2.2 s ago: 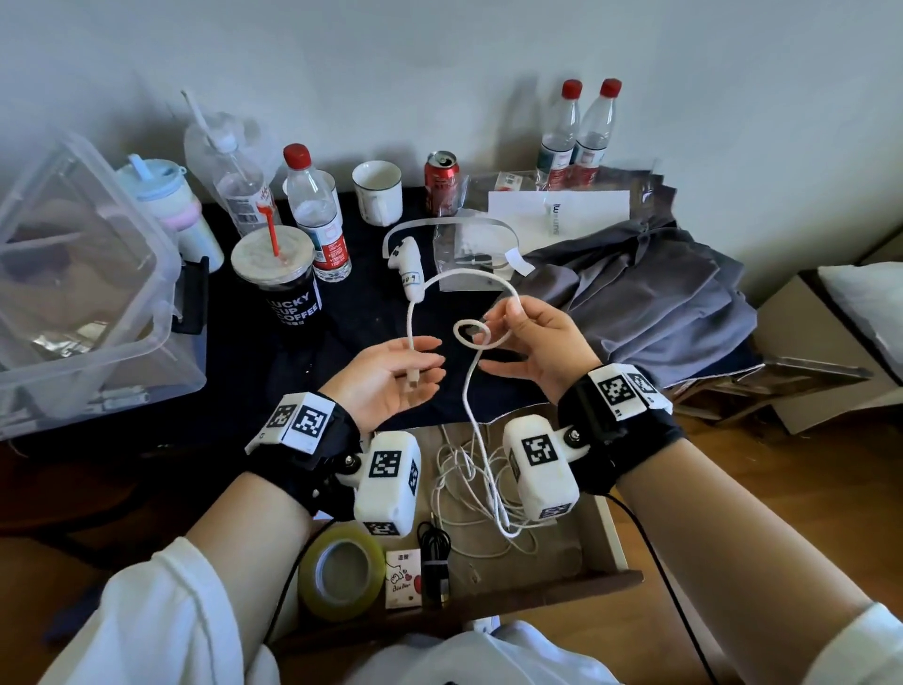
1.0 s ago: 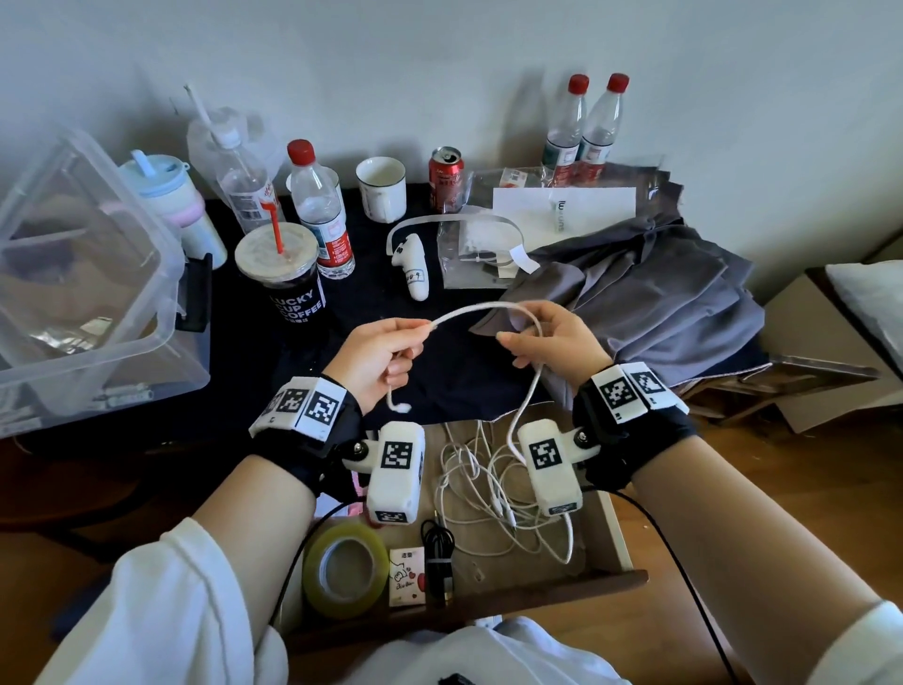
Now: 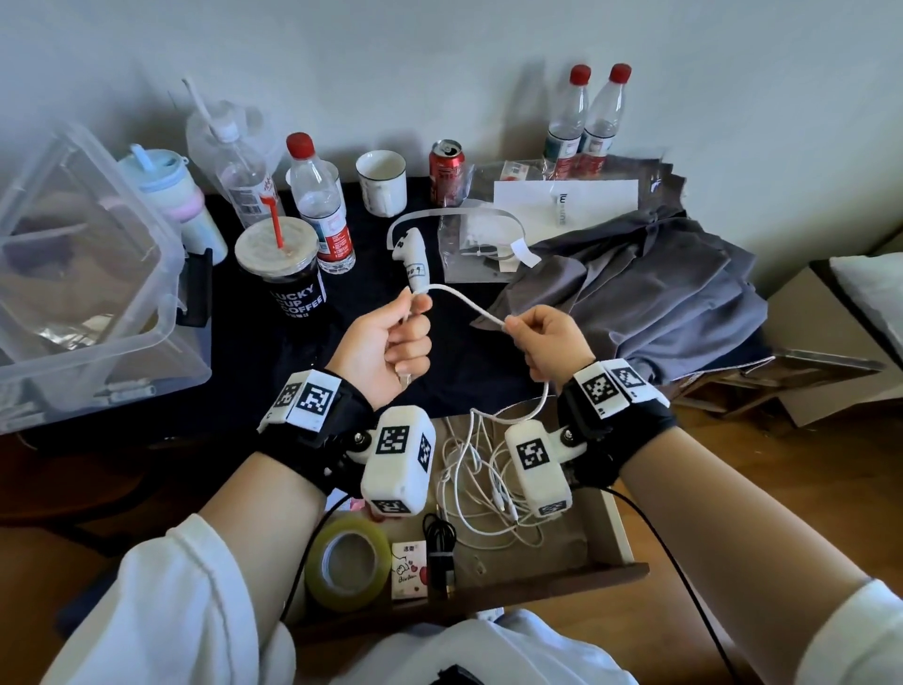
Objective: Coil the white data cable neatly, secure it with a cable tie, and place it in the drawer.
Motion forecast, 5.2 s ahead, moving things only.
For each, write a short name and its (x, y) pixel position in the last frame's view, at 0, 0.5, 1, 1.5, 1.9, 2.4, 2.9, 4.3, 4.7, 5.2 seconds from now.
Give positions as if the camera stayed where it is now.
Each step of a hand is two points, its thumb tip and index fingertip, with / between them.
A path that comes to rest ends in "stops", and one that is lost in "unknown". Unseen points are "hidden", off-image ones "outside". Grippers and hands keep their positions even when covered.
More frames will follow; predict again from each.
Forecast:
white data cable: (487, 314) (436, 375) (467, 355) (481, 322) (441, 345) (463, 345) (447, 319) (466, 319) (453, 342) (460, 362)
left hand: (410, 287)/(431, 304) (430, 316)/(428, 276) (470, 350)/(501, 366) (454, 287)/(499, 297) (441, 288)/(447, 264) (467, 328)/(496, 362) (454, 277)/(475, 260) (475, 275)/(496, 262) (473, 318)/(482, 307) (470, 329)/(507, 377)
right hand: (503, 318)/(513, 334) (442, 386)/(428, 388) (475, 328)/(479, 328) (492, 335)/(477, 344) (442, 381)/(454, 394) (469, 330)/(477, 324) (464, 359)/(443, 358) (460, 391)/(448, 385) (448, 395)/(460, 403) (475, 330)/(479, 333)

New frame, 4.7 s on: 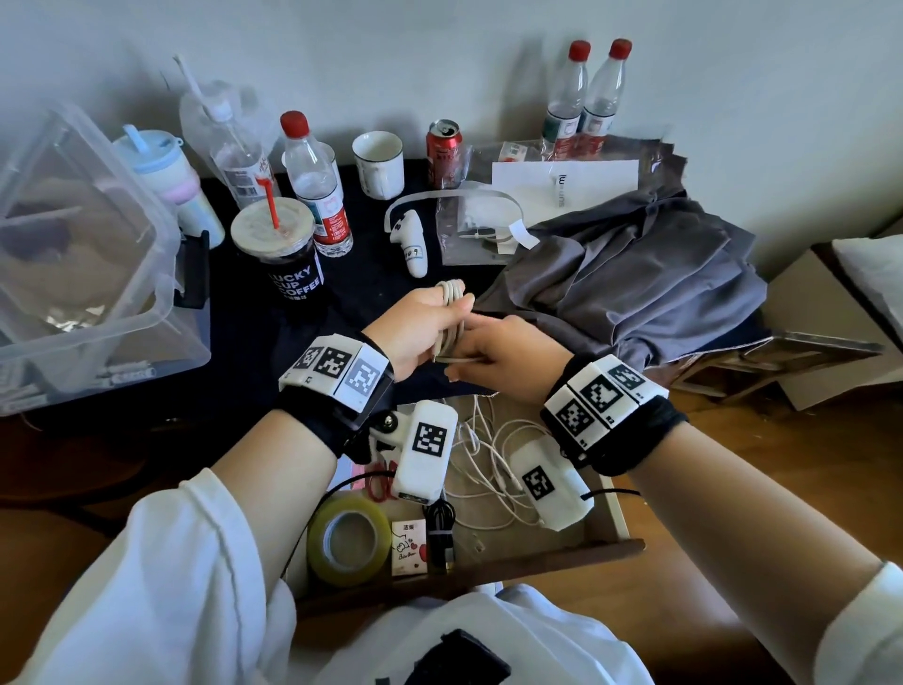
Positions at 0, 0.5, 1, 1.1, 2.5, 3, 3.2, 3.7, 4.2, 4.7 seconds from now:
white data cable: (449, 319) (455, 338) (451, 294) (451, 295) (438, 277) (443, 302) (450, 336) (452, 284) (438, 314) (465, 332)
left hand: (469, 295)/(477, 284) (465, 305)/(502, 353) (465, 256)/(482, 244) (466, 259)/(469, 242) (439, 234)/(453, 217) (462, 301)/(467, 295) (458, 295)/(483, 350) (438, 235)/(499, 247) (460, 284)/(469, 295) (477, 290)/(513, 351)
right hand: (443, 372)/(455, 380) (470, 307)/(474, 310) (447, 336)/(464, 359) (442, 352)/(440, 370) (438, 340)/(424, 348) (457, 328)/(460, 335) (474, 298)/(474, 300) (463, 318)/(452, 335) (451, 353)/(456, 354) (484, 298)/(477, 299)

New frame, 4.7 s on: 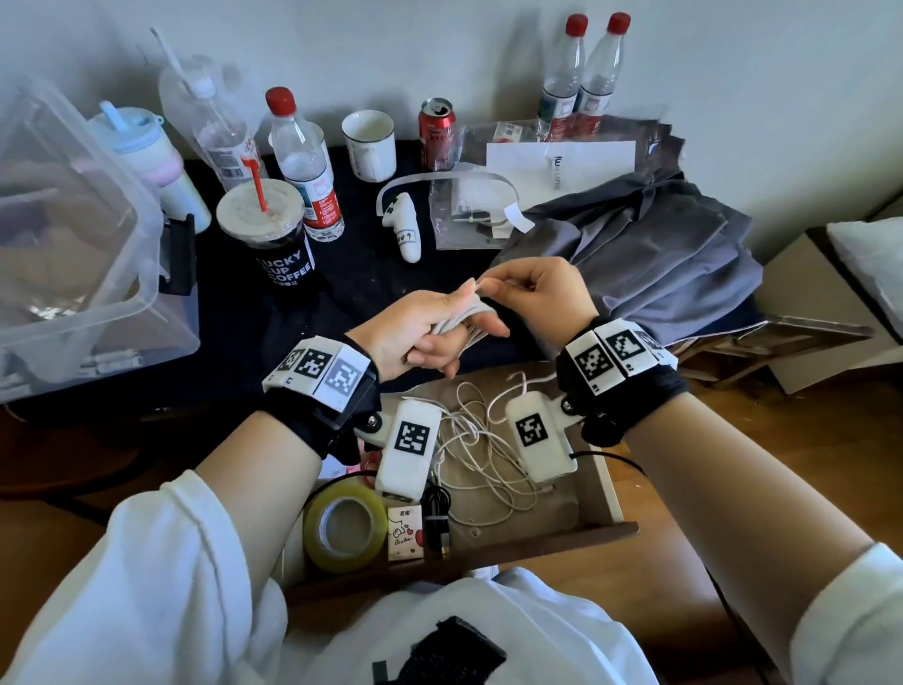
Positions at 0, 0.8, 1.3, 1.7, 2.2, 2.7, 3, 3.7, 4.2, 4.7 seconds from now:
white data cable: (460, 318) (430, 315) (454, 317) (436, 280) (429, 327) (460, 310) (452, 273) (430, 323) (455, 312) (459, 305)
left hand: (473, 275)/(509, 337) (454, 295)/(464, 310) (455, 272)/(481, 330) (445, 237)/(472, 229) (456, 302)/(454, 334) (458, 269)/(474, 297) (443, 219)/(487, 221) (459, 309)/(458, 349) (449, 257)/(449, 301) (432, 246)/(433, 299)
right hand: (479, 282)/(472, 284) (442, 345)/(453, 349) (479, 285)/(466, 289) (448, 333)/(428, 340) (449, 328)/(451, 333) (480, 283)/(469, 296) (469, 313)/(454, 326) (454, 331)/(460, 338) (480, 296)/(474, 324) (481, 318)/(438, 315)

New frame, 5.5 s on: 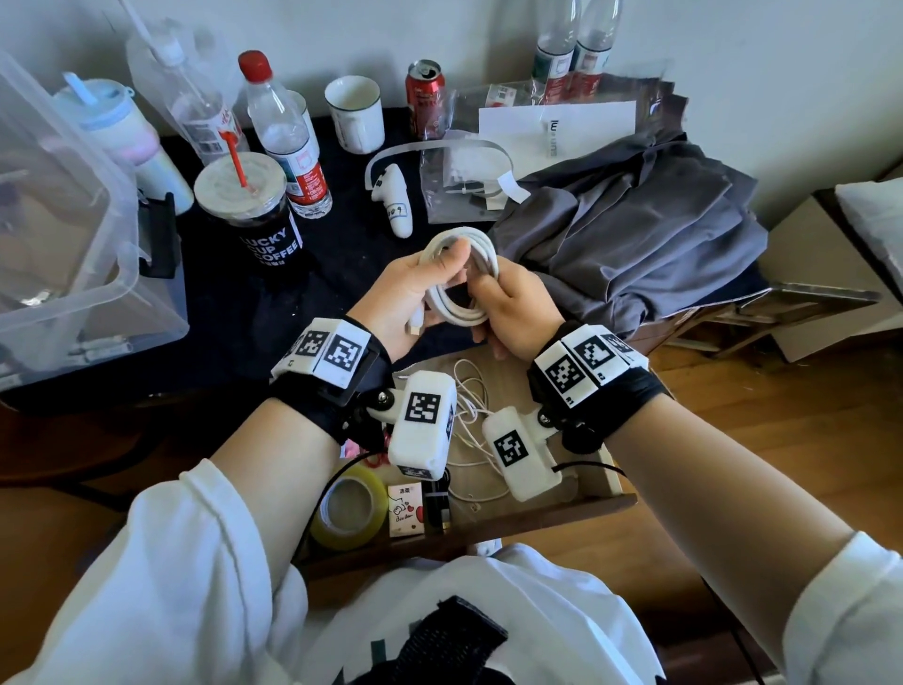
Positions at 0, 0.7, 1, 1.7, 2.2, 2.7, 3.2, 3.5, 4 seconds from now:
white data cable: (460, 275) (461, 272) (458, 264) (439, 296) (453, 295) (472, 303) (439, 345) (433, 398) (413, 432)
left hand: (481, 241)/(486, 266) (480, 243)/(494, 263) (504, 275)/(489, 247) (482, 300)/(479, 277) (492, 324)/(488, 312) (507, 347)/(502, 327) (470, 367)/(458, 368) (459, 415)/(445, 421) (439, 444)/(430, 446)
right hand: (477, 267)/(467, 292) (445, 282)/(445, 335) (448, 282)/(451, 334) (449, 252)/(450, 266) (442, 274)/(455, 269) (451, 268)/(473, 284) (526, 307)/(513, 327) (546, 417)/(545, 420) (532, 466)/(538, 479)

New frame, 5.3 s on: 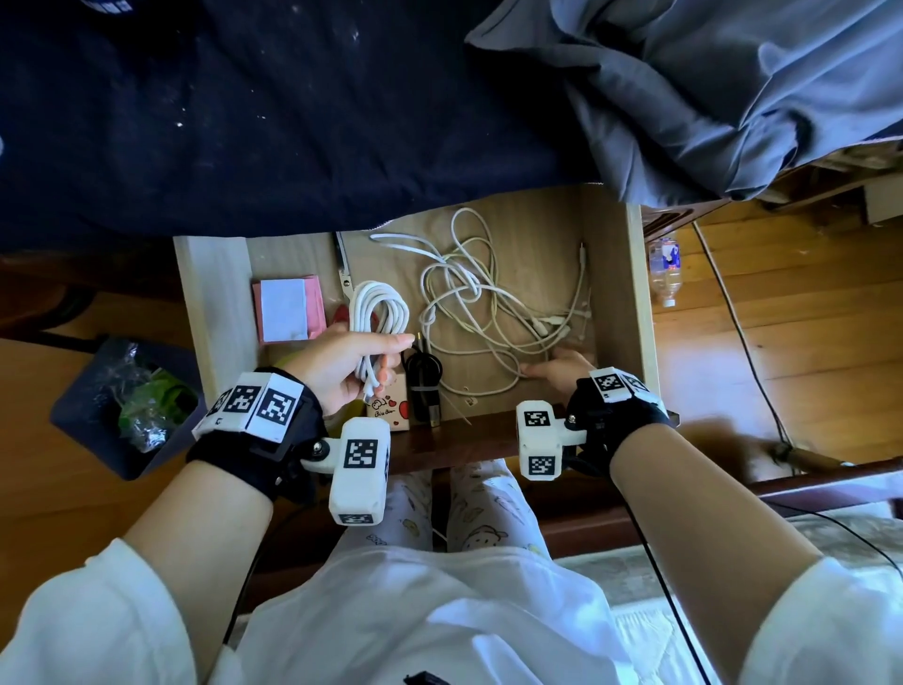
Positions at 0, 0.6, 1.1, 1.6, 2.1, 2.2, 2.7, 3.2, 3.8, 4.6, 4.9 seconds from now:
white data cable: (375, 326) (378, 324) (371, 328) (380, 340) (383, 318) (390, 302) (363, 204) (308, 91) (286, 62) (251, 92) (271, 111)
white cable tie: hidden hidden hidden hidden hidden (568, 303) (446, 179) (414, 128) (450, 154) (410, 216) (412, 167)
left hand: (412, 342)/(399, 345) (414, 341)/(402, 345) (408, 342)/(396, 346) (417, 356)/(404, 360) (420, 333)/(411, 337) (430, 316)/(422, 323) (432, 229)/(425, 248) (384, 136)/(375, 125) (373, 104)/(362, 85) (342, 122)/(332, 100) (356, 132)/(352, 122)
right hand: (515, 365)/(548, 361) (522, 373)/(529, 377) (502, 379)/(519, 392) (526, 366)/(536, 370) (538, 346)/(547, 358) (542, 327)/(543, 341) (469, 193)/(429, 177) (450, 81)/(456, 129) (455, 136)/(449, 172) (518, 113)/(525, 179) (535, 34)/(541, 64)

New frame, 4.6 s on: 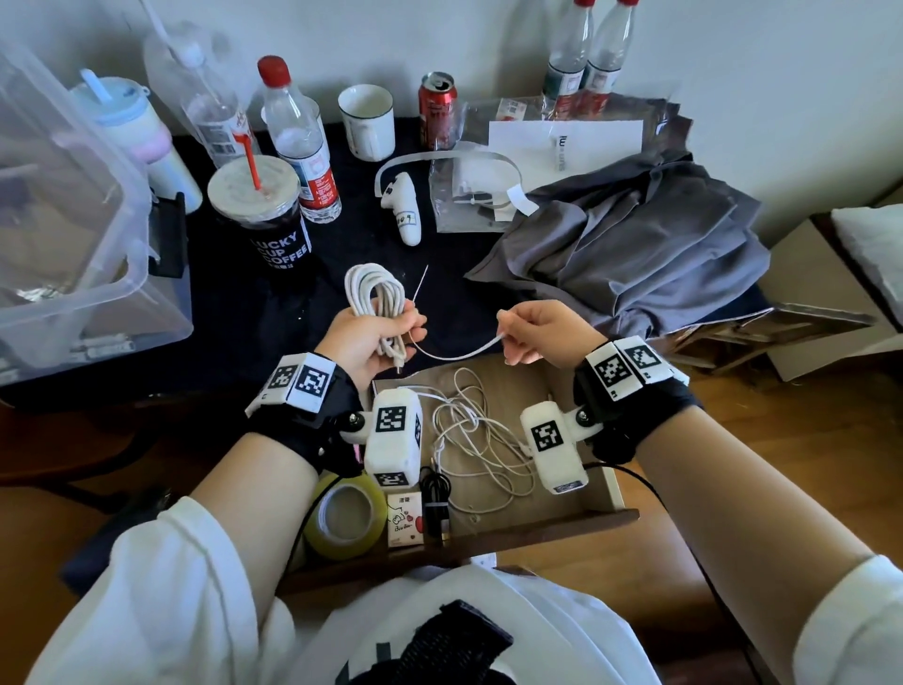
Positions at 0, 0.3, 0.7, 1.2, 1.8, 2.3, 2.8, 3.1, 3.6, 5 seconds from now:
white data cable: (378, 305) (382, 312) (389, 300) (417, 303) (442, 304) (470, 317) (429, 300) (460, 321) (454, 319) (435, 304)
white cable tie: (444, 356) (447, 333) (451, 337) (479, 303) (504, 282) (437, 314) (459, 321) (432, 314) (425, 314) (441, 278)
left hand: (415, 316)/(413, 308) (419, 320)/(419, 316) (427, 307)/(423, 302) (453, 309)/(451, 307) (479, 308)/(470, 319) (501, 343)/(494, 342) (460, 302)/(474, 309) (486, 354)/(494, 351) (482, 345)/(481, 348) (468, 338)/(465, 330)
right hand: (495, 311)/(500, 338) (498, 286)/(501, 296) (484, 292)/(478, 311) (498, 268)/(491, 276) (514, 290)/(499, 285) (479, 320)/(497, 291) (482, 321)/(489, 308) (468, 311)/(466, 268) (465, 311)/(451, 281) (452, 287)/(450, 301)

